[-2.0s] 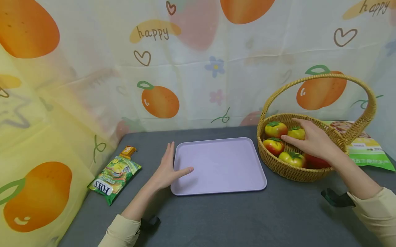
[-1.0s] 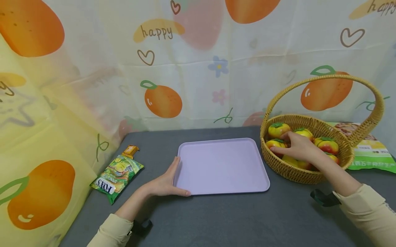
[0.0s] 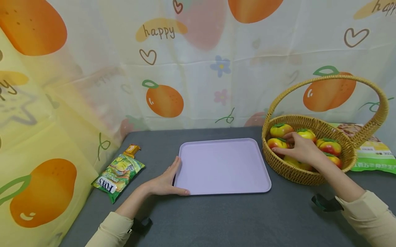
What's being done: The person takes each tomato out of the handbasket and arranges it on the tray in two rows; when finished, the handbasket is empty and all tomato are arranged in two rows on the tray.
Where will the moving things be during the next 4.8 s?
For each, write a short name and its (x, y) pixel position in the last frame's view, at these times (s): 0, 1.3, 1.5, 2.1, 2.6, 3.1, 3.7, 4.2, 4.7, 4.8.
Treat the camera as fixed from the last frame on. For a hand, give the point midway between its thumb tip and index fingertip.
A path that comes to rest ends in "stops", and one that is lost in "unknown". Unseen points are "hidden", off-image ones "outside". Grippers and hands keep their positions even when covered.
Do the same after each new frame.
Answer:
yellow-red tomato: (278, 145) (280, 139) (276, 138) (255, 141) (239, 145) (225, 149) (209, 151) (199, 151) (194, 150) (194, 150)
right hand: (275, 143) (276, 136) (273, 136) (252, 139) (235, 144) (220, 148) (204, 150) (194, 149) (191, 148) (190, 148)

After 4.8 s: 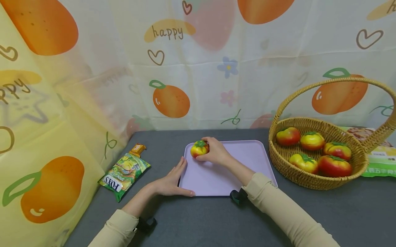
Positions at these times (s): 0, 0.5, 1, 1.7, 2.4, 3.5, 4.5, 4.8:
right hand: (196, 149) (195, 149) (198, 147) (212, 146) (235, 145) (284, 149) (290, 161) (290, 161)

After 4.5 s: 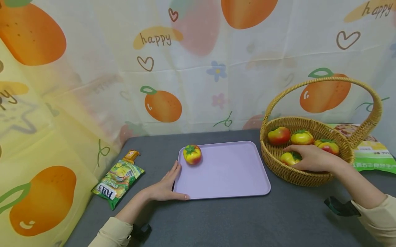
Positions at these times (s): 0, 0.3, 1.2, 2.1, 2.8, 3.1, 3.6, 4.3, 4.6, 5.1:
yellow-red tomato: (291, 159) (291, 159) (288, 150) (273, 143) (250, 147) (241, 149) (233, 150) (221, 151) (219, 151) (216, 151)
right hand: (281, 160) (281, 160) (278, 148) (264, 141) (241, 145) (232, 147) (224, 149) (213, 150) (211, 150) (208, 150)

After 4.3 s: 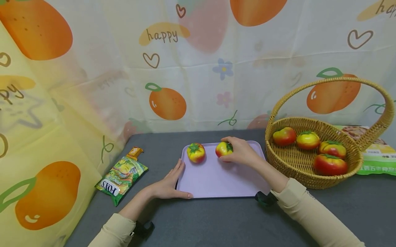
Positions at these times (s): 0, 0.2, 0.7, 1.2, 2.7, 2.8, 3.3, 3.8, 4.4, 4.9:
right hand: (217, 149) (215, 149) (212, 149) (212, 149) (250, 140) (255, 140) (272, 135) (278, 127) (278, 128) (278, 133)

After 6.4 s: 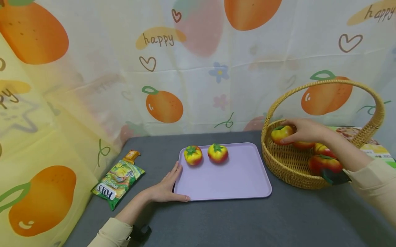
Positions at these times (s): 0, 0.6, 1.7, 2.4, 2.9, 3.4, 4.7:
yellow-red tomato: (283, 135) (284, 140) (262, 147) (244, 151) (241, 152) stops
right hand: (275, 133) (276, 138) (256, 146) (240, 150) (237, 151) (237, 151) (235, 148)

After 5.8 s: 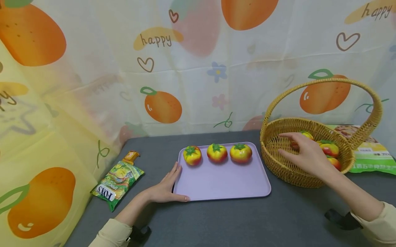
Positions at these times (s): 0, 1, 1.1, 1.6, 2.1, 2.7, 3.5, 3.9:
yellow-red tomato: (303, 139) (301, 140) (301, 140) (301, 139) (300, 139) (298, 137) (291, 141) (284, 144)
right hand: (274, 143) (293, 134) (293, 134) (295, 136) (295, 136) (292, 136) (284, 139) (278, 142)

